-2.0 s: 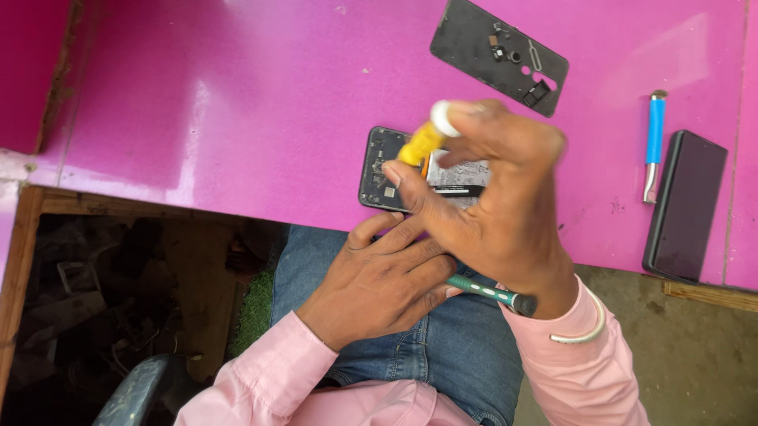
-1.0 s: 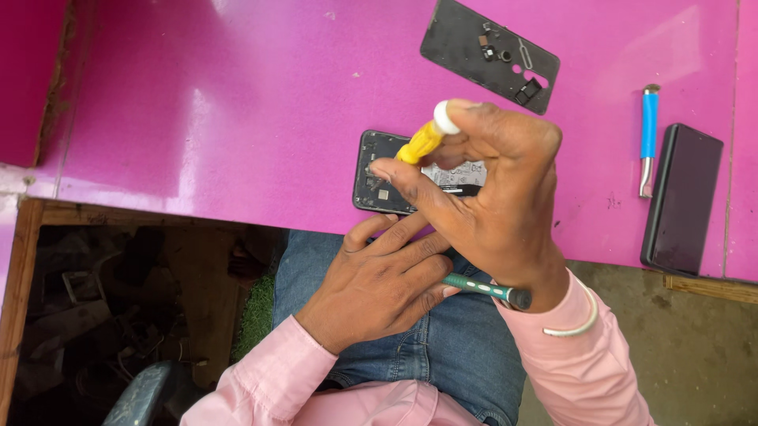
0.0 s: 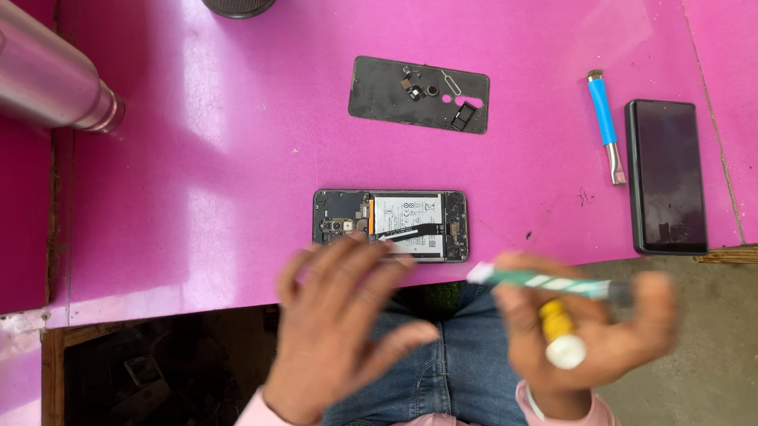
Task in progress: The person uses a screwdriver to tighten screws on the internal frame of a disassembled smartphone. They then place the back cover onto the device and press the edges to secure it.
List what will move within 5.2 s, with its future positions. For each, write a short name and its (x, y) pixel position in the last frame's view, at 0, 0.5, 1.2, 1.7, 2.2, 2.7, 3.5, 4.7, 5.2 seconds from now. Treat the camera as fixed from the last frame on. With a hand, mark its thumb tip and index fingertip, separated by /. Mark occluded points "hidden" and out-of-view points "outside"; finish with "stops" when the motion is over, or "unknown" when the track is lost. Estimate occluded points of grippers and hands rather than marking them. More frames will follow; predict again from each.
yellow screwdriver with white cap: (554, 319) (558, 252) (566, 252) (461, 239) (437, 245) (436, 242) (461, 231) (461, 249) (469, 251)
green precision screwdriver: (545, 283) (547, 214) (558, 213) (435, 199) (407, 207) (392, 199) (423, 180) (418, 202) (429, 200)
left hand: (430, 335)/(395, 262) (352, 268)/(311, 221) (359, 261)/(316, 215) (368, 259)/(330, 232) (373, 259)/(335, 231) (374, 259)/(337, 231) (375, 258)/(339, 229) (361, 257)/(352, 241) (361, 257)/(352, 240)
right hand: (476, 301)/(556, 271) (515, 223)/(618, 215) (522, 223)/(627, 213) (416, 214)/(491, 174) (394, 228)/(449, 174) (389, 224)/(412, 158) (407, 201)/(470, 144) (400, 219)/(470, 158) (406, 218)/(483, 161)

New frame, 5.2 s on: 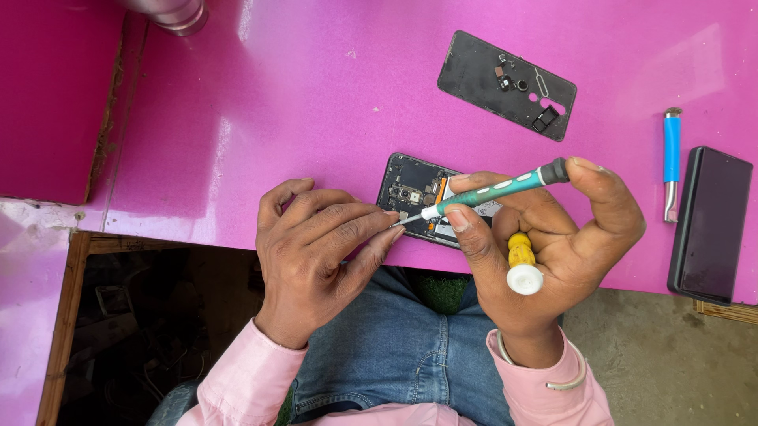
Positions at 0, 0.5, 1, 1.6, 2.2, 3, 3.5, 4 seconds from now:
yellow screwdriver with white cap: (520, 251) (520, 252) (484, 252) (468, 254) (466, 253) (639, 208) (624, 195) (455, 198)
green precision screwdriver: (491, 192) (493, 191) (451, 194) (442, 198) (441, 188) (590, 155) (536, 182) hidden
left hand: (396, 233)/(392, 214) (407, 238)/(386, 198) (417, 244)/(372, 203) (408, 244)/(378, 220) (407, 245)/(379, 229) (417, 248)/(381, 230) (419, 251)/(379, 230) (421, 254)/(381, 229)
right hand: (456, 205)/(566, 165) (458, 207)/(566, 171) (424, 207)/(512, 164) (412, 221)/(485, 172) (419, 210)/(494, 159) (593, 175)/(670, 160) (588, 200)/(702, 170) (433, 194)/(501, 172)

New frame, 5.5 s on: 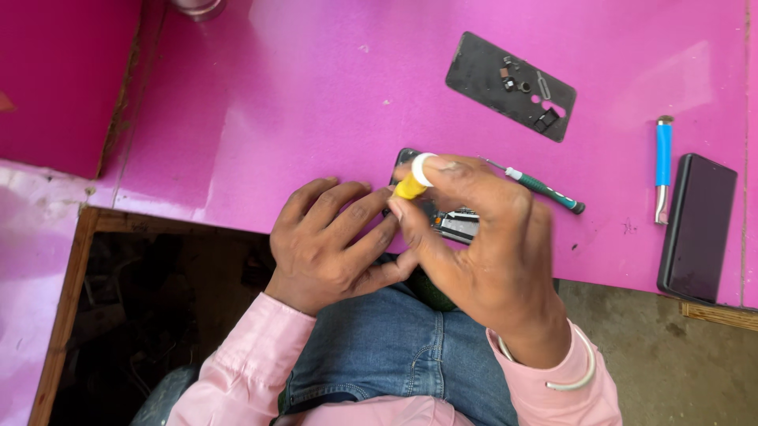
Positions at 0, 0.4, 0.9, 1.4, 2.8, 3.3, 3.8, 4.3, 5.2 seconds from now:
yellow screwdriver with white cap: (409, 187) (407, 189) (397, 190) (369, 217) (347, 245) (348, 239) (351, 239) stops
green precision screwdriver: (541, 188) (541, 188) (541, 188) (541, 188) (665, 178) (745, 67) (574, 82) (544, 95) (554, 86)
left hand: (415, 240)/(392, 215) (412, 242)/(390, 213) (413, 244)/(384, 214) (378, 211)/(371, 195) (373, 222)/(357, 214) (358, 224)/(350, 216) (359, 230)/(350, 220) stops
right hand: (397, 194)/(426, 177) (397, 208)/(415, 177) (388, 204)/(422, 176) (443, 230)/(507, 180) (615, 205)/(727, 190) (700, 90)/outside (549, 114)/(636, 20) (516, 117)/(590, 15) (526, 97)/(607, 15)

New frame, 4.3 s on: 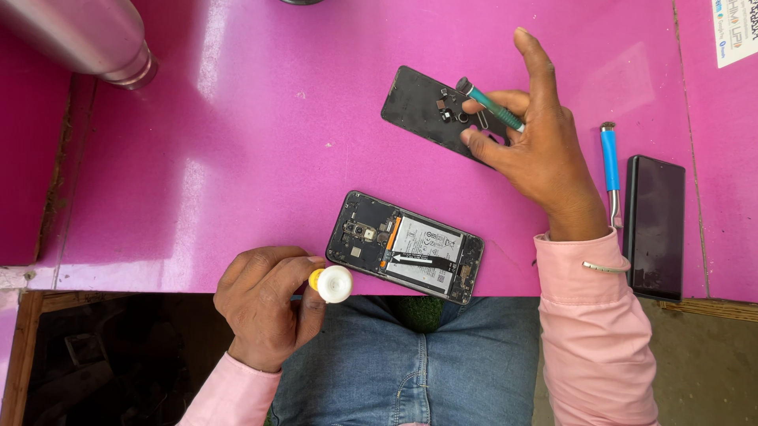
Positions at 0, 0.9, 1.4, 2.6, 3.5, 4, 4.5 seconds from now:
yellow screwdriver with white cap: (321, 280) (326, 280) (327, 279) (322, 282) (324, 286) (334, 284) (337, 283)
green precision screwdriver: (496, 110) (505, 100) (548, 59) (541, 62) (516, 140) (445, 170) (441, 184)
left hand: (330, 269)/(316, 263) (335, 267)/(319, 263) (340, 269)/(321, 262) (346, 281)/(318, 272) (341, 279)/(321, 269) (350, 279)/(328, 271) (352, 280)/(329, 270)
right hand: (474, 133)/(525, 33) (481, 112)/(541, 31) (537, 80)/(535, 56) (523, 72)/(552, 56) (501, 153)/(594, 99) (427, 180)/(503, 124) (422, 195)/(491, 135)

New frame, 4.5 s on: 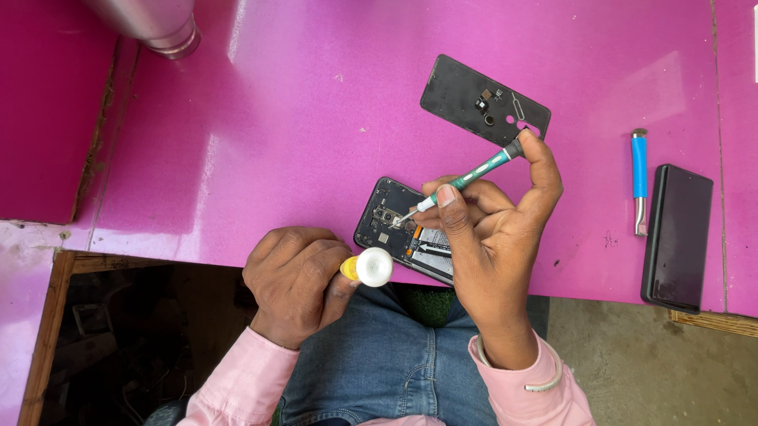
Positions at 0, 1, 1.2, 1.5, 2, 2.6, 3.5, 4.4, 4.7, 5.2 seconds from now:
yellow screwdriver with white cap: (354, 269) (408, 292) (420, 282) (420, 273) (420, 266) (420, 278) (396, 269) (461, 209) stops
green precision screwdriver: (465, 179) (464, 181) (462, 183) (461, 181) (463, 180) (465, 183) (489, 279) (479, 261) stops
left hand: (370, 267)/(346, 256) (395, 289)/(360, 270) (396, 282)/(366, 267) (395, 279)/(367, 265) (395, 275)/(368, 262) (396, 284)/(366, 269) (390, 280)/(362, 259) (415, 261)/(377, 215) (415, 262)/(379, 218) (415, 265)/(385, 229)
right hand: (446, 187)/(521, 133) (441, 195)/(518, 144) (440, 196)/(514, 144) (438, 199)/(510, 145) (444, 192)/(519, 141) (445, 194)/(523, 143) (462, 270)/(511, 214) (445, 225)/(518, 197) stops

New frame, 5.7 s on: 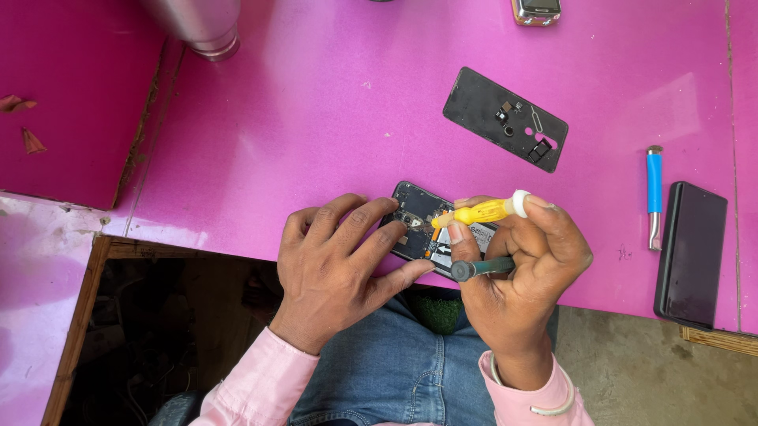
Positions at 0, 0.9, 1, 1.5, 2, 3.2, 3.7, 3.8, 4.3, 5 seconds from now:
yellow screwdriver with white cap: (475, 213) (447, 215) (447, 216) (442, 211) (447, 208) (419, 233) (424, 211) (419, 210) (413, 205) (398, 169)
green precision screwdriver: (491, 266) (497, 277) (496, 271) (480, 267) (491, 270) (456, 309) (601, 129) (582, 84) (530, 52) (583, 98)
left hand: (429, 267)/(395, 227) (427, 261)/(393, 223) (428, 262)/(392, 226) (422, 261)/(388, 227) (425, 262)/(390, 227) (415, 253)/(395, 216) (390, 234)/(377, 225) (389, 235)/(374, 226) (386, 236)/(368, 229) (377, 221)/(360, 212)
right hand: (455, 228)/(534, 202) (444, 233)/(498, 201) (440, 231)/(502, 209) (436, 231)/(488, 196) (435, 232)/(492, 191) (414, 249)/(430, 231) (570, 131)/(564, 116) (564, 86)/(555, 76) (505, 48)/(515, 44) (567, 89)/(608, 66)

